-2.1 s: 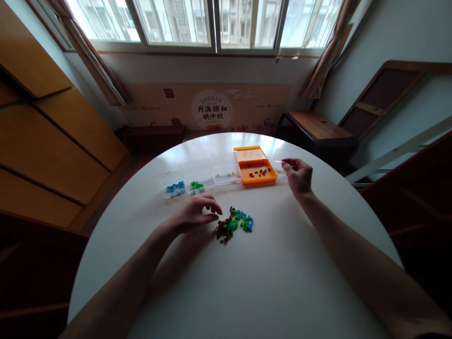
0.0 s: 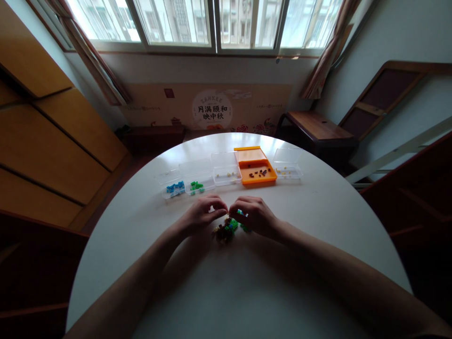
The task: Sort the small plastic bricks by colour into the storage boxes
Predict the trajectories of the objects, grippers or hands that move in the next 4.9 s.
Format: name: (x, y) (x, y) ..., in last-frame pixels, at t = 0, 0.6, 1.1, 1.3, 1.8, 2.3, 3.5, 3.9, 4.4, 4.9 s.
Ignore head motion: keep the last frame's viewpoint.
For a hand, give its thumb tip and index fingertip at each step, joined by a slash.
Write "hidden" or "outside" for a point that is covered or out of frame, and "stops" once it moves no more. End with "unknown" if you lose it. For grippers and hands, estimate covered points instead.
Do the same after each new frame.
small cream brick: (228, 212) (230, 213) (231, 210) (232, 209) (236, 198) (238, 179) hidden hidden hidden hidden
small cream brick: hidden hidden hidden hidden hidden (219, 220) (220, 207) (227, 196) (232, 170) hidden
left hand: (228, 212)/(227, 214) (224, 218)/(228, 217) (225, 218)/(227, 219) (224, 217)/(226, 218) (225, 216)/(225, 219) (220, 219)/(220, 222) (220, 205)/(219, 210) (218, 204)/(218, 206) (214, 207)/(214, 209) (207, 226)/(208, 226)
right hand: (232, 214)/(233, 217) (234, 210)/(234, 214) (234, 209)/(235, 213) (235, 207)/(236, 210) (237, 198)/(239, 200) (239, 180)/(239, 181) (222, 210)/(224, 210) (228, 197)/(228, 197) (233, 171)/(231, 170) (239, 189)/(236, 189)

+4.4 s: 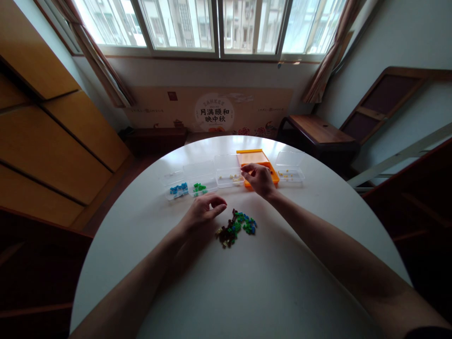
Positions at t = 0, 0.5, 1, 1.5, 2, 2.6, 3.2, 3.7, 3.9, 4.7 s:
small cream brick: (217, 234) (217, 234) (221, 231) (229, 214) (234, 210) (233, 210) (243, 189) (242, 177) hidden hidden
small cream brick: hidden hidden hidden (222, 228) (222, 228) (222, 228) (222, 228) (222, 228) (219, 229) (227, 214)
left hand: (226, 205)/(225, 207) (220, 223)/(221, 223) (224, 233)/(224, 232) (230, 215)/(229, 213) (237, 212)/(234, 210) (237, 211)/(232, 212) (219, 221)/(219, 223) (213, 225)/(216, 227) (215, 230)/(218, 230) (228, 215)/(228, 218)
right hand: (243, 173)/(241, 171) (249, 189)/(247, 189) (248, 195)/(245, 195) (239, 207)/(236, 205) (236, 212)/(232, 214) (236, 213)/(233, 213) (243, 190)/(243, 190) (242, 176)/(242, 176) (245, 186)/(244, 185) (240, 207)/(237, 206)

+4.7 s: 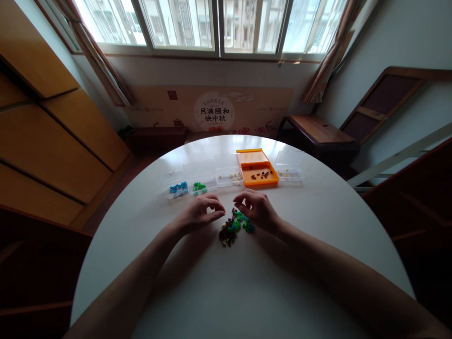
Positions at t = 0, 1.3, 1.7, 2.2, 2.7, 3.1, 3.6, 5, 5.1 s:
small cream brick: (225, 212) (237, 194) (238, 174) hidden hidden hidden hidden hidden hidden
small brown brick: hidden hidden hidden hidden hidden hidden (232, 213) (236, 201) (247, 187)
left hand: (225, 213)/(225, 216) (227, 208)/(228, 210) (222, 215)/(223, 217) (215, 218)/(223, 219) (220, 219)/(232, 218) (230, 220)/(237, 221) (229, 215)/(232, 216) (232, 208)/(231, 210) (230, 206)/(229, 208)
right hand: (237, 205)/(234, 204) (239, 196)/(238, 196) (239, 175)/(238, 174) (241, 180)/(239, 179) (246, 195)/(243, 195) (246, 197)/(244, 198) (243, 203)/(240, 203) (241, 203)/(239, 202) (250, 190)/(248, 189)

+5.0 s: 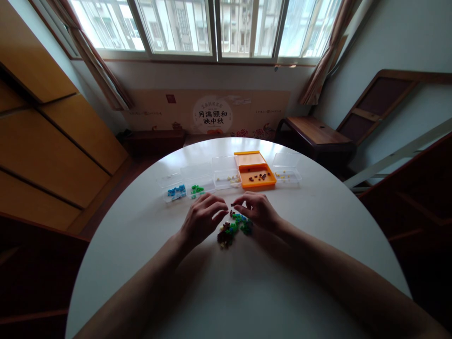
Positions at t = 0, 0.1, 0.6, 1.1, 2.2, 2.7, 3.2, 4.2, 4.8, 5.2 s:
small brown brick: (232, 204) (242, 190) (266, 174) (264, 177) hidden hidden hidden hidden hidden hidden
small brown brick: hidden hidden hidden hidden (226, 221) (227, 214) (229, 211) (263, 177) hidden hidden
left hand: (227, 211)/(226, 213) (225, 209)/(225, 211) (219, 207)/(223, 210) (219, 215)/(225, 216) (227, 223)/(225, 225) (227, 214)/(226, 217) (228, 209)/(227, 215) (227, 215)/(231, 215) (226, 213)/(228, 216) (228, 209)/(230, 207)
right hand: (236, 207)/(234, 205) (245, 193)/(243, 192) (267, 175)/(265, 172) (266, 177)/(264, 175) (256, 187)/(253, 186) (231, 218)/(229, 218) (231, 213)/(231, 215) (265, 177)/(262, 177) (257, 185)/(254, 184) (234, 208)/(229, 206)

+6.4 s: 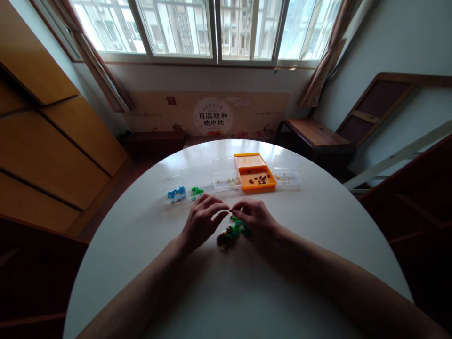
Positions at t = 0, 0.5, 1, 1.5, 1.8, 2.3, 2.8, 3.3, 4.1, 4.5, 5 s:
small brown brick: (231, 210) (267, 177) (266, 178) hidden hidden hidden hidden hidden hidden hidden hidden
small brown brick: hidden hidden hidden (231, 214) (230, 214) (230, 213) (233, 209) (263, 178) hidden hidden hidden
left hand: (228, 212)/(228, 211) (233, 219)/(238, 217) (233, 222)/(235, 220) (232, 214)/(230, 215) (232, 214)/(229, 215) (231, 214)/(229, 214) (230, 214)/(230, 213) (231, 218)/(232, 219) (230, 222)/(237, 218) (229, 215)/(229, 219) (231, 208)/(231, 210)
right hand: (233, 213)/(231, 213) (270, 177)/(267, 177) (270, 178)/(266, 178) (246, 198)/(242, 196) (232, 219)/(229, 218) (232, 217)/(231, 217) (234, 212)/(233, 211) (264, 177)/(262, 177) (257, 185)/(256, 186) (247, 196)/(246, 198) (235, 213)/(235, 212)

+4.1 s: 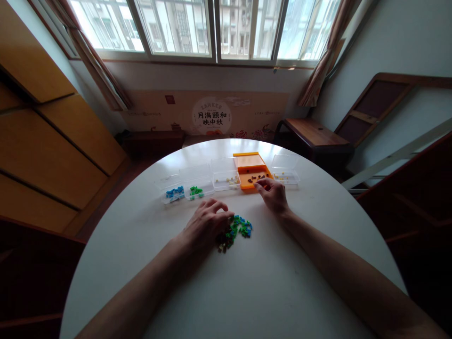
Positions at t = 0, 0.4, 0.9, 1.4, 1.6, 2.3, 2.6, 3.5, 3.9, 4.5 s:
small brown brick: hidden (227, 214) (231, 207) (232, 209) (239, 200) (267, 177) (266, 177) hidden hidden hidden
left hand: (229, 221)/(236, 217) (228, 215)/(228, 218) (230, 207)/(230, 209) (231, 208)/(231, 209) (229, 206)/(229, 206) (230, 210)/(230, 211) (231, 211)/(231, 212) (230, 220)/(236, 217) (233, 222)/(233, 222) (230, 214)/(229, 217)
right hand: (256, 184)/(255, 185) (246, 195)/(246, 197) (234, 212)/(234, 212) (234, 210)/(235, 214) (242, 201)/(242, 203) (268, 178)/(265, 178) (267, 178)/(265, 178) (265, 181)/(262, 182) (262, 184)/(259, 185) (257, 190)/(254, 192)

